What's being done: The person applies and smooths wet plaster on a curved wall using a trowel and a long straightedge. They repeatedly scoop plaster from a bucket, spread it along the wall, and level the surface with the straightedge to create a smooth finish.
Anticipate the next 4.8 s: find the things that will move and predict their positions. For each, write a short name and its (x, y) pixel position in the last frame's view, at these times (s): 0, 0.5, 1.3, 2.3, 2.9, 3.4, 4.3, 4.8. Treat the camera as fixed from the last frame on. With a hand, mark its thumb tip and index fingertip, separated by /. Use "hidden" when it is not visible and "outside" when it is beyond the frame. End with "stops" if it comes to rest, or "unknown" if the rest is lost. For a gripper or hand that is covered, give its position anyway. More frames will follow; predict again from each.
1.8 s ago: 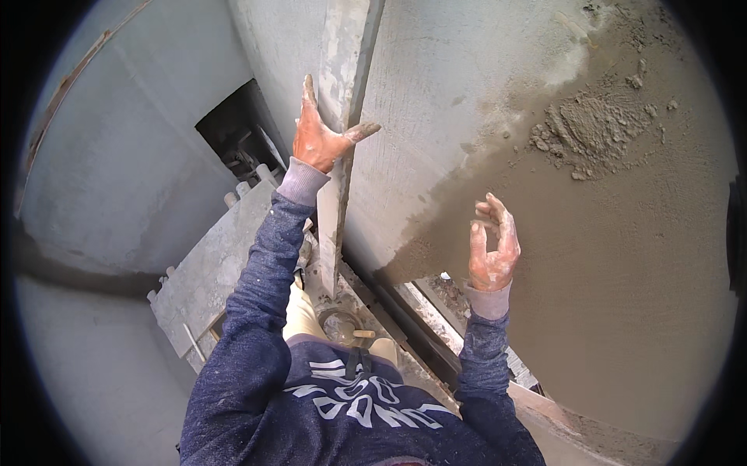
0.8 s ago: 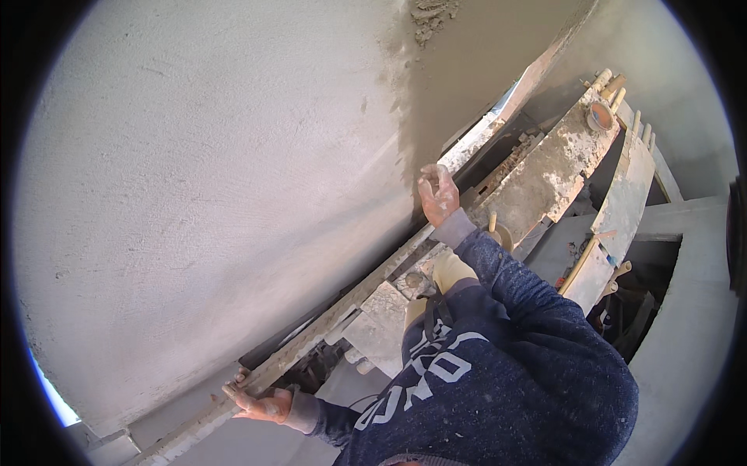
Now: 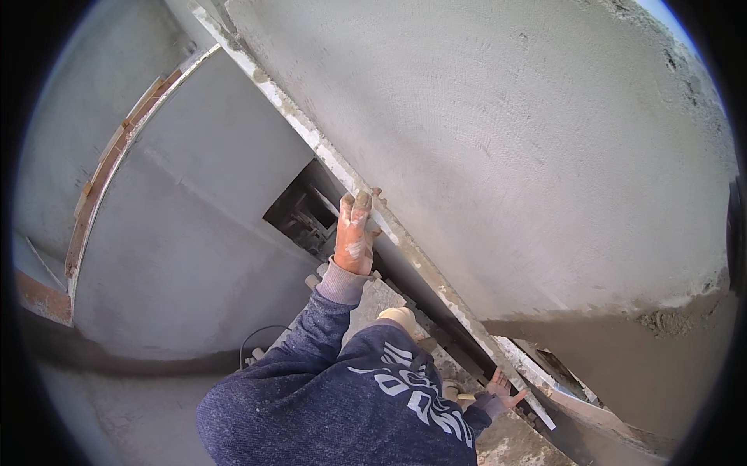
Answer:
long metal straightedge: (379, 213) (444, 241) (593, 107) (577, 117) (579, 123) (520, 191) (519, 195) (523, 186)
left hand: (371, 202)/(369, 192) (383, 187)/(391, 176) (339, 12)/(346, 14) (339, 29)/(347, 33) (340, 28)/(351, 38) (340, 64)/(350, 85) (355, 70)/(357, 79) (357, 67)/(360, 79)
right hand: (527, 391)/(515, 377) (596, 429)/(587, 418) (725, 264)/(689, 299) (704, 248)/(669, 292) (703, 242)/(668, 291) (618, 289)/(596, 318) (607, 282)/(585, 306) (614, 277)/(591, 305)

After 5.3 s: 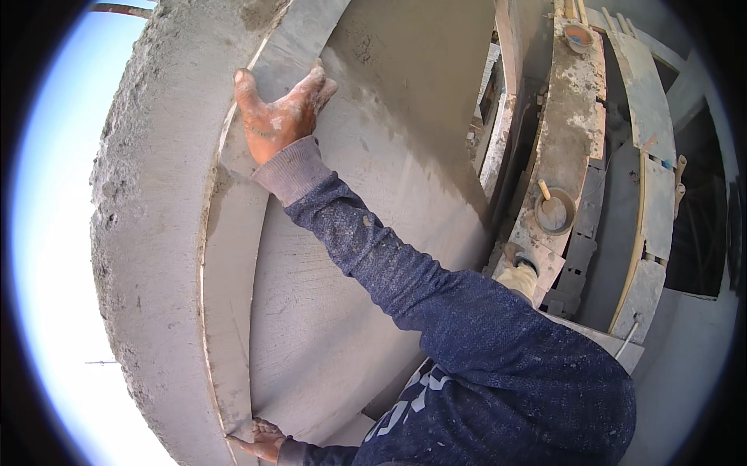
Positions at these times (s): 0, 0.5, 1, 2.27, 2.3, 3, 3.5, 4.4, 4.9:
long metal straightedge: (229, 262) (286, 251) (333, 261) (359, 268) (360, 267) (337, 263) (224, 190) (227, 192) (227, 185)
wooden-handled trowel: (550, 204) (550, 204) (550, 204) (550, 204) (550, 204) (550, 204) (550, 204) (556, 228) (563, 220)
left hand: (230, 434)/(236, 421) (244, 425)/(257, 412) (269, 411)/(286, 398) (305, 395)/(323, 384) (307, 394)/(326, 384) (321, 339)/(344, 339) (312, 350)/(319, 355) (312, 340)/(321, 348) (314, 342)/(323, 353)
right hand: (250, 88)/(325, 79) (320, 115)/(374, 117) (371, 144)/(407, 150) (393, 164)/(418, 164) (391, 165)/(418, 166) (436, 181)/(440, 172) (547, 190)/(542, 196) (552, 250)/(559, 249) (565, 236)/(569, 232)

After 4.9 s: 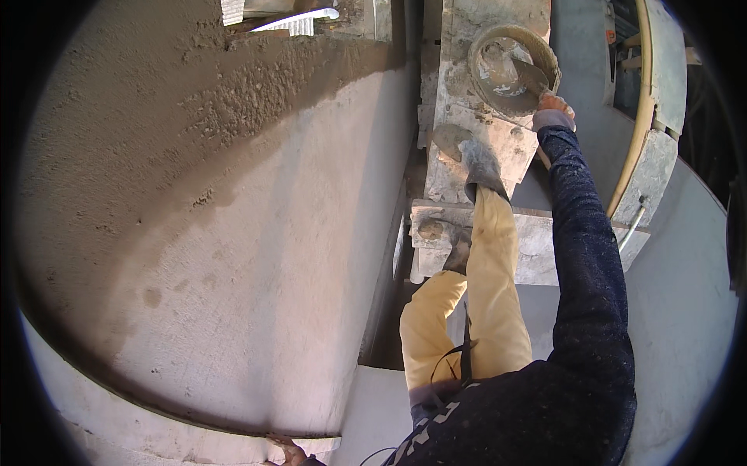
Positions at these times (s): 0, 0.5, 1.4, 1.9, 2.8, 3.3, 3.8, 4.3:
long metal straightedge: (105, 414) (100, 411) (205, 344) (211, 375) (215, 363) (215, 361) (218, 373) (221, 365)
wooden-handled trowel: (533, 79) (519, 93) (533, 241) hidden hidden hidden hidden (150, 446)
left hand: (261, 443)/(276, 427) (256, 441)/(273, 425) (261, 435)/(264, 407) (263, 423)/(258, 399) (265, 417)/(260, 395) (265, 411)/(261, 390) (261, 422)/(260, 397) (264, 417)/(266, 392)
right hand: (543, 112)/(548, 100) (544, 129)/(549, 116) (511, 335)/(504, 288) unknown

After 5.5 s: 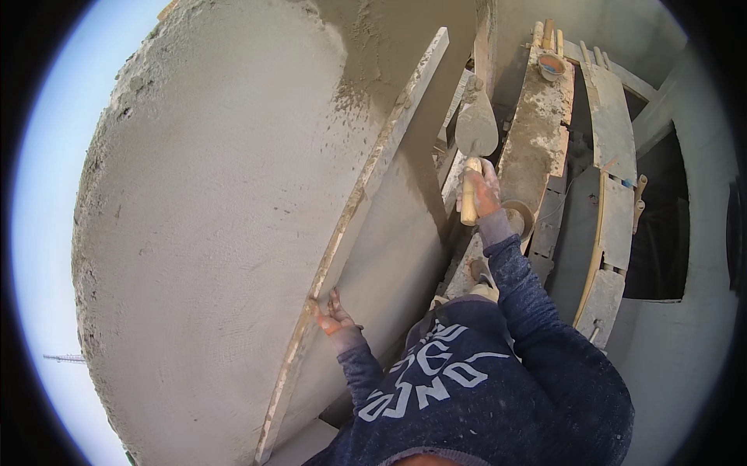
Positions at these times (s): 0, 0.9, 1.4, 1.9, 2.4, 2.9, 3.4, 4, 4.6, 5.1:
long metal straightedge: (344, 233) (339, 250) (340, 234) (249, 188) (264, 191) (273, 197) (326, 221) (313, 215) (274, 199) (334, 232)
wooden-handled trowel: (475, 137) (511, 204) stops
left hand: (313, 304)/(322, 296) (307, 312)/(320, 308) (302, 313)/(307, 306) (223, 315)/(234, 297) (231, 323)/(235, 307) (237, 325)/(246, 307) (281, 315)/(292, 303) (264, 317)/(282, 300) (234, 325)/(251, 306) (289, 318)/(308, 307)
right hand: (468, 171)/(470, 161) (436, 199)/(442, 197) (360, 166)/(382, 169) (272, 67)/(322, 71) (273, 86)/(325, 81) (285, 99)/(333, 94) (346, 146)/(374, 145) (340, 127)/(371, 127) (296, 101)/(341, 98) (356, 164)/(380, 165)

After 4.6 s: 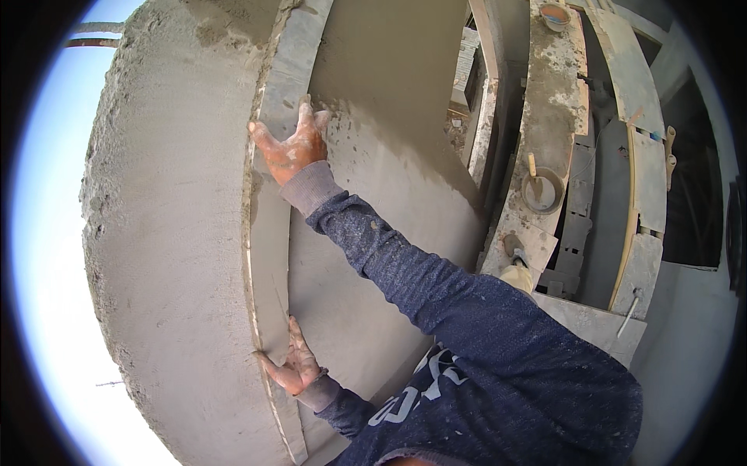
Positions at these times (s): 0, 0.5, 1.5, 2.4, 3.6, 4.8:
long metal straightedge: (267, 233) (346, 239) (264, 237) (304, 237) (358, 248) (386, 239)
left hand: (256, 351)/(272, 327) (314, 329)/(333, 314) (257, 353)/(265, 333) (283, 337)/(295, 320) (325, 333)/(346, 317) (354, 310)/(368, 307)
right hand: (260, 132)/(314, 108) (357, 166)/(385, 158) (255, 134)/(314, 108) (314, 140)/(355, 126) (373, 174)/(399, 169) (399, 187)/(417, 178)

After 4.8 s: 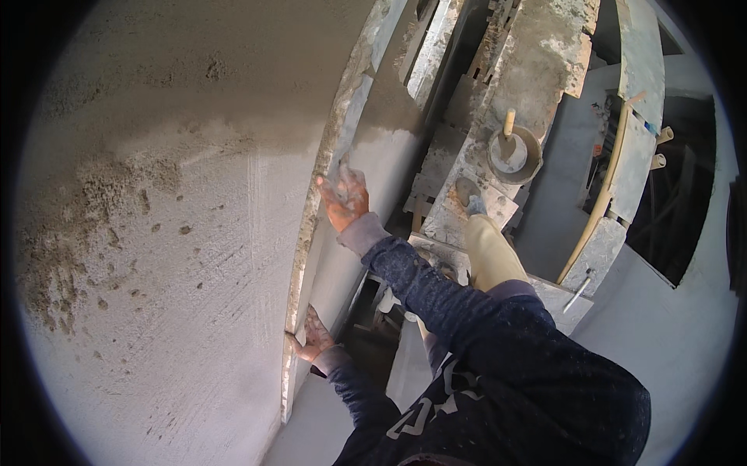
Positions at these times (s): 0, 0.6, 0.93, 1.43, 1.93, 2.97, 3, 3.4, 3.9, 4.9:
long metal straightedge: (306, 250) (317, 245) (315, 245) (325, 233) (326, 230) (356, 210) stops
left hand: (286, 334)/(300, 317) (294, 316)/(305, 302) (296, 324)/(305, 310) (306, 307)/(310, 297) (312, 301)/(320, 291) (338, 257)/(338, 251) (339, 256)/(339, 250) (333, 264)/(339, 258) stops
right hand: (316, 182)/(344, 158) (335, 171)/(354, 159) (332, 173)/(352, 162) (341, 169)/(356, 163) (341, 176)/(357, 164) (372, 153)/(377, 154) (373, 153)/(378, 154) (369, 162)/(377, 156) (373, 158)/(379, 155) (368, 162)/(378, 156)

